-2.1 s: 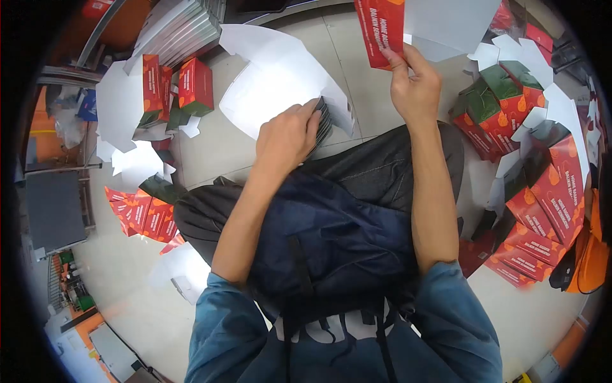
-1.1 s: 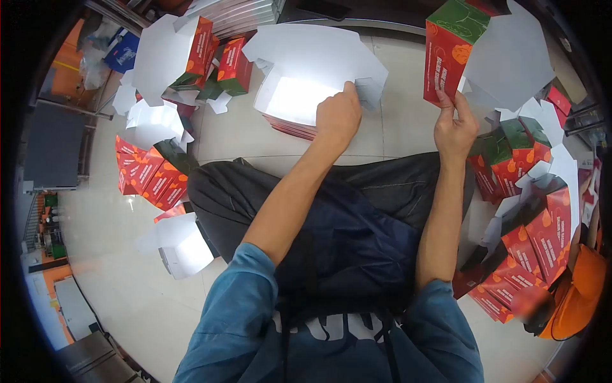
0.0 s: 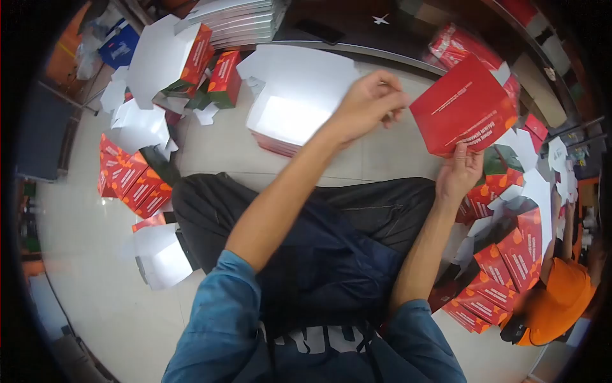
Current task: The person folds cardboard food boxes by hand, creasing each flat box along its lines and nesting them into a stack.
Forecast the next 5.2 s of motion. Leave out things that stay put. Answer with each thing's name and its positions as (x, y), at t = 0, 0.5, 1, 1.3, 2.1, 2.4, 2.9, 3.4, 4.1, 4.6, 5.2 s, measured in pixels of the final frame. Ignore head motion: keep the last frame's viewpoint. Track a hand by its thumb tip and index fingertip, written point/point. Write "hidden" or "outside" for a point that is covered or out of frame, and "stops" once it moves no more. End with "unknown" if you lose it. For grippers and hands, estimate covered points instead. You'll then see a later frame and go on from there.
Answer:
stack of nested cardboard food boxes: (292, 120) (284, 147) (277, 142) (277, 145) (277, 152) (284, 154) (290, 153) (298, 150) (301, 142) (295, 137) (289, 122)
red and green cardboard food box: (464, 107) (278, 90) (290, 104) (291, 109) (296, 125) (301, 128) (305, 125) (309, 121) (306, 113) (301, 121) (292, 107)
red and green cardboard food box: (163, 256) (163, 256) (163, 256) (163, 256) (163, 256) (163, 256) (163, 256) (163, 256) (156, 257) (187, 77) (478, 94)
left hand: (405, 98)/(399, 92) (248, 121)/(249, 112) (244, 128)/(251, 118) (250, 136)/(253, 124) (251, 144)/(256, 130) (262, 116)/(259, 107) (262, 110)/(263, 110) (264, 103)/(265, 105) (268, 113)/(265, 109) (250, 102)/(245, 95) (402, 119)/(401, 97)
right hand: (462, 143)/(468, 132) (298, 140)/(287, 127) (304, 144)/(304, 141) (288, 152)/(298, 142) (248, 96)/(272, 112) (265, 101)/(276, 117) (265, 103)/(273, 119) (342, 98)/(354, 100) (150, 227)/(151, 225) outside (464, 142)/(460, 130)

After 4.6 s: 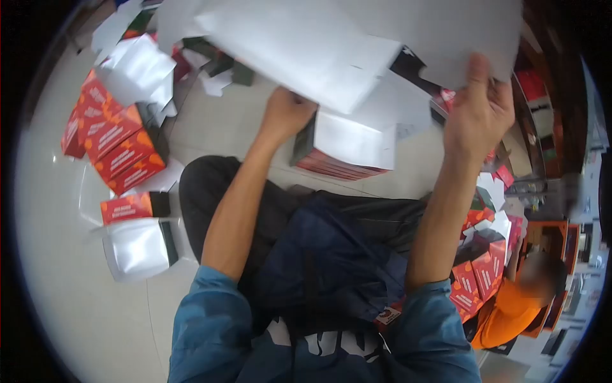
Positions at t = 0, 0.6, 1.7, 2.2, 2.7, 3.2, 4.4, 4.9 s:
stack of nested cardboard food boxes: (346, 146) (412, 152) (412, 152) (353, 160) (342, 155) (355, 162) (338, 160) (341, 160)
red and green cardboard food box: (356, 132) (418, 141) hidden hidden hidden hidden hidden hidden
red and green cardboard food box: (330, 48) (486, 153) (380, 128) (370, 128) (371, 119) (386, 117) (380, 128) (380, 128)
left hand: (310, 93)/(306, 84) (477, 179)/(475, 161) (299, 72)/(319, 71) (342, 106)/(325, 82) (317, 122)/(323, 101) (349, 147)/(334, 113) (330, 138)/(339, 114) (330, 137)/(341, 114)
right hand: (477, 58)/(473, 52) (466, 184)/(465, 174) (452, 104)/(452, 98) (396, 157)/(418, 139) (375, 167)/(366, 151) (382, 165)/(375, 149) (347, 145)/(352, 141) (354, 146)/(355, 142)

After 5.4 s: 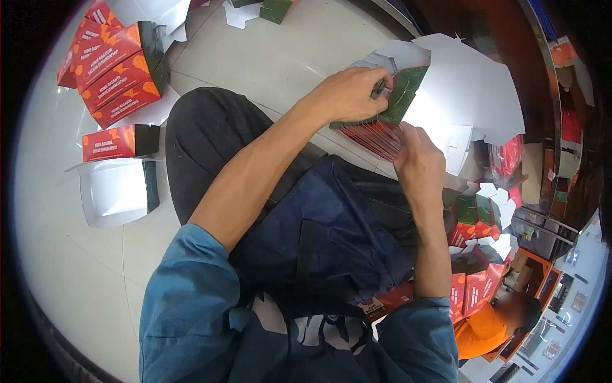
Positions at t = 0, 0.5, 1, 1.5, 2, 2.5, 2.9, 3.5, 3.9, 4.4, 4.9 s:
stack of nested cardboard food boxes: (377, 132) (376, 133) (389, 140) (385, 142) (384, 142) (389, 140) (395, 141) (411, 124) (377, 108) (403, 110) (411, 110)
red and green cardboard food box: (430, 115) (429, 117) (427, 118) (425, 125) (424, 123) (425, 122) (419, 120) (434, 103) (437, 78) (432, 88) (435, 96)
red and green cardboard food box: (117, 191) (117, 191) (117, 191) (117, 191) (117, 191) (117, 191) (117, 191) (117, 191) (117, 191) (109, 192) (105, 183)
left hand: (382, 99)/(385, 84) (380, 101)/(384, 86) (384, 100)/(381, 84) (388, 93)/(382, 89) (387, 90)/(382, 91) (391, 87)/(383, 84) (408, 94)/(393, 81) (401, 84)/(394, 73) (382, 77)/(378, 65) (383, 77)/(379, 70) (372, 84)/(372, 77)
right hand: (406, 145)/(401, 127) (396, 147)/(392, 132) (403, 75)/(404, 87) (403, 88)/(403, 98) (400, 88)/(404, 107) (449, 99)/(446, 114) (460, 129)/(456, 132) (461, 123)/(462, 121) (290, 52)/(325, 15) (139, 205)/(142, 198) (125, 220)/(128, 215)

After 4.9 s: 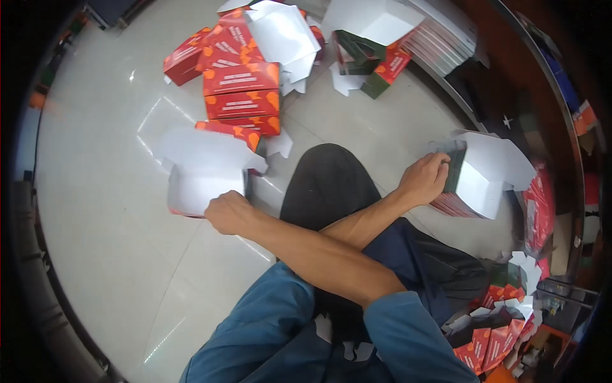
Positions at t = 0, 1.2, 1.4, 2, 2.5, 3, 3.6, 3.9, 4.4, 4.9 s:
stack of nested cardboard food boxes: (467, 187) (479, 197) (479, 197) (464, 207) (460, 206) (450, 204) (456, 210) (456, 213) (457, 218) (457, 223)
red and green cardboard food box: (208, 182) (414, 81) (439, 78) (505, 187) (499, 193) (494, 194) (491, 199) (489, 200) (487, 213) (484, 218)
left hand: (445, 167)/(445, 161) (384, 89)/(386, 53) (365, 67)/(383, 47) (459, 172)/(462, 158) (460, 170)/(461, 162) (461, 175)/(462, 166) (459, 179)/(463, 170) (459, 178)/(463, 169) (457, 206)/(460, 193) (457, 211)/(457, 197)
right hand: (219, 220)/(220, 217) (435, 125)/(429, 119) (463, 130)/(458, 124) (500, 232)/(504, 219) (485, 224)/(489, 214) (467, 218)/(467, 202) (499, 207)/(498, 201) (504, 216)/(511, 209) (504, 216)/(507, 208) (506, 203)/(511, 196)

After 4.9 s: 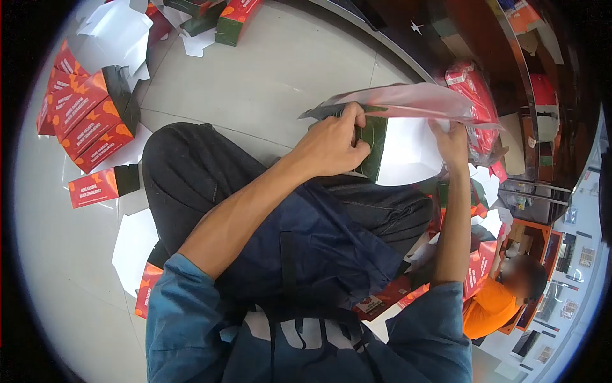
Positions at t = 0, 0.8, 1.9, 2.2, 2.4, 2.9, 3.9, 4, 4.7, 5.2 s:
stack of nested cardboard food boxes: (371, 155) (367, 156) (363, 160) (361, 159) (364, 159) (373, 150) (396, 129) (373, 134) stops
red and green cardboard food box: (404, 144) (400, 140) (400, 135) (402, 135) (406, 133) (403, 119) (393, 117) (420, 126) stops
red and green cardboard food box: (141, 261) (141, 261) (141, 261) (141, 261) (141, 261) (141, 261) (120, 91) outside (242, 4) outside
left hand: (360, 144)/(355, 125) (359, 141)/(353, 121) (362, 124)/(352, 104) (363, 117)/(353, 105) (363, 118)/(355, 106) (358, 111)/(350, 100) (339, 106)/(332, 94) (294, 78)/(279, 71) (130, 36)/outside (184, 25)/(201, 3)
right hand: (433, 116)/(438, 106) (433, 117)/(445, 114) (375, 110)/(372, 109) (377, 109)/(375, 107) (371, 111)/(370, 114) (365, 99)/(362, 105) (162, 44)/(132, 34) outside (290, 20)/(276, 4) unknown

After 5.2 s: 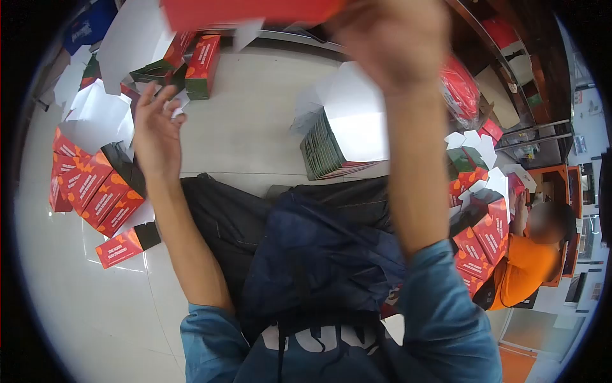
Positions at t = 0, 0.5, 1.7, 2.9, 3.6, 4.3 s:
stack of nested cardboard food boxes: (349, 139) (345, 156) (338, 150) (351, 156) (331, 162) (327, 156)
red and green cardboard food box: (253, 13) (392, 104) (384, 118) (384, 127) (376, 134) (367, 120)
left hand: (154, 105)/(161, 82) (347, 165)/(340, 145) (341, 158)/(336, 131) (339, 153)/(337, 136) (360, 112)/(343, 95) (397, 119)/(380, 121)
right hand: outside (415, 156)/(405, 150) (376, 160)/(367, 148) (419, 118)/(423, 123) (404, 142)/(398, 152) (390, 128)/(390, 129)

